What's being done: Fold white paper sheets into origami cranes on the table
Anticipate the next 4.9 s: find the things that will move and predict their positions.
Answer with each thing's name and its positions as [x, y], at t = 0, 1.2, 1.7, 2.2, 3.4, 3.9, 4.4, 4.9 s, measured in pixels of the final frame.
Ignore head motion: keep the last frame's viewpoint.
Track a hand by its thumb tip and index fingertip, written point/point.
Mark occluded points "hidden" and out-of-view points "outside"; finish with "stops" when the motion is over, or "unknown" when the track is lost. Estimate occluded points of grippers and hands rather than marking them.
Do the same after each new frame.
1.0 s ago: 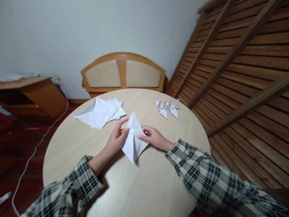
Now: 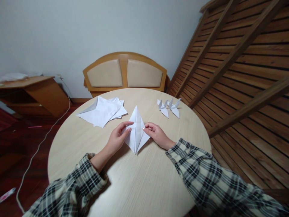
partly folded white origami paper: [136, 131] [143, 125] [139, 129] [136, 134] [139, 139] [139, 139] [140, 140] [144, 139]
left hand: [131, 128]/[133, 124] [142, 131]/[137, 118] [138, 134]/[139, 128] [131, 134]/[132, 129] [140, 155]/[142, 144] [144, 168]/[146, 151] [141, 164]/[145, 152] [133, 158]/[141, 150]
right hand: [142, 129]/[143, 130] [147, 127]/[146, 128] [141, 144]/[133, 137] [151, 151]/[138, 140] [155, 153]/[147, 142] [156, 151]/[147, 146] [156, 148]/[148, 146] [153, 146]/[151, 148]

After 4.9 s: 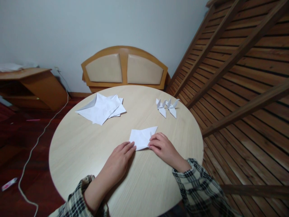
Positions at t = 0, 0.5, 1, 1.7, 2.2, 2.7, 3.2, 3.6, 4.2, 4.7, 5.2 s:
left hand: [130, 155]/[138, 147] [131, 158]/[135, 147] [129, 160]/[134, 146] [128, 160]/[133, 147] [128, 162]/[134, 149] [129, 160]/[133, 150] [129, 161]/[133, 149] [130, 160]/[133, 149] [130, 161]/[134, 150] [133, 165]/[139, 154] [135, 171]/[145, 159]
right hand: [149, 145]/[148, 147] [149, 145]/[147, 146] [150, 143]/[149, 146] [150, 143]/[148, 143] [149, 140]/[148, 140] [146, 142]/[146, 141] [148, 142]/[147, 142] [147, 143]/[147, 142] [148, 142]/[146, 142] [148, 144]/[145, 141] [144, 150]/[141, 142]

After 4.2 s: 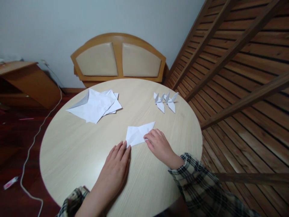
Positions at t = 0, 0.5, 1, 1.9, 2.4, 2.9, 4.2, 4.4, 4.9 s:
partly folded white origami paper: [138, 134] [136, 134] [134, 138] [133, 139] [134, 140] [134, 141] [132, 145] stops
left hand: [128, 159]/[131, 148] [131, 163]/[137, 152] [133, 169]/[143, 157] [134, 171]/[143, 158] [126, 165]/[130, 151] [124, 165]/[128, 151] [121, 165]/[131, 157] [122, 166]/[132, 158] [119, 162]/[126, 159]
right hand: [146, 139]/[144, 139] [146, 142]/[143, 138] [142, 148]/[139, 139] [143, 153]/[137, 148] [140, 162]/[137, 151] [146, 158]/[137, 155] [143, 159]/[139, 155] stops

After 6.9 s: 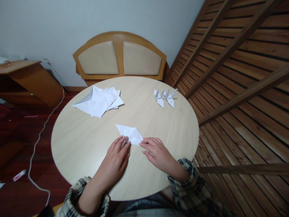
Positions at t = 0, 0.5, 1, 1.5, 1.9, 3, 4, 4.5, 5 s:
left hand: [128, 153]/[133, 143] [134, 158]/[136, 144] [135, 157]/[137, 144] [136, 155]/[135, 142] [135, 155]/[134, 141] [135, 154]/[135, 142] [134, 155]/[137, 143] stops
right hand: [143, 151]/[138, 146] [142, 153]/[137, 144] [139, 157]/[136, 144] [141, 152]/[135, 145] [141, 154]/[135, 147] [144, 154]/[139, 152] [145, 149]/[143, 140] [145, 152]/[140, 146] [143, 155]/[137, 150]

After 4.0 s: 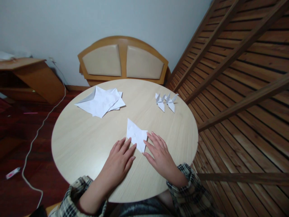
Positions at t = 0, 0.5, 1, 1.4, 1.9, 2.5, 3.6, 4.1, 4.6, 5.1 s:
partly folded white origami paper: [136, 135] [136, 135] [136, 136] [137, 136] [137, 136] [136, 137] [136, 136] [137, 137] [139, 138] [137, 144]
left hand: [134, 156]/[137, 145] [134, 156]/[136, 143] [132, 155]/[138, 146] [132, 156]/[135, 147] [128, 153]/[132, 142] [129, 153]/[134, 145] unknown
right hand: [145, 151]/[143, 142] [144, 154]/[139, 148] [143, 158]/[137, 152] [143, 154]/[139, 149] [145, 152]/[140, 150] [153, 152]/[144, 150] [151, 151]/[142, 149] [152, 152]/[142, 149] [152, 150]/[144, 148] [151, 150]/[143, 148]

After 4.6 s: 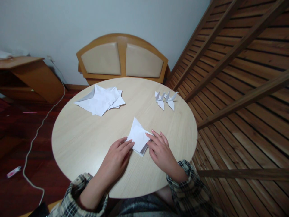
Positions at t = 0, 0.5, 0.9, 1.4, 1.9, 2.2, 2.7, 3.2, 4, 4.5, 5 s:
partly folded white origami paper: [139, 136] [137, 142] [138, 145] [137, 146] [137, 146] [137, 146] [137, 144] stops
left hand: [129, 151]/[136, 143] [126, 148]/[129, 139] [123, 148]/[127, 143] [126, 150]/[132, 148] [126, 150]/[133, 142] [129, 149]/[133, 139] [130, 150]/[132, 142] [130, 149]/[131, 140] [129, 147]/[132, 142] [127, 147]/[129, 143] [122, 146]/[128, 142]
right hand: [152, 147]/[144, 145] [151, 147]/[143, 145] [151, 147]/[142, 140] [150, 147]/[142, 139] [148, 148]/[142, 139] [146, 149]/[142, 137] [143, 150]/[141, 142] [144, 149]/[142, 138] [143, 151]/[141, 139] [144, 149]/[142, 138] [144, 148]/[142, 138]

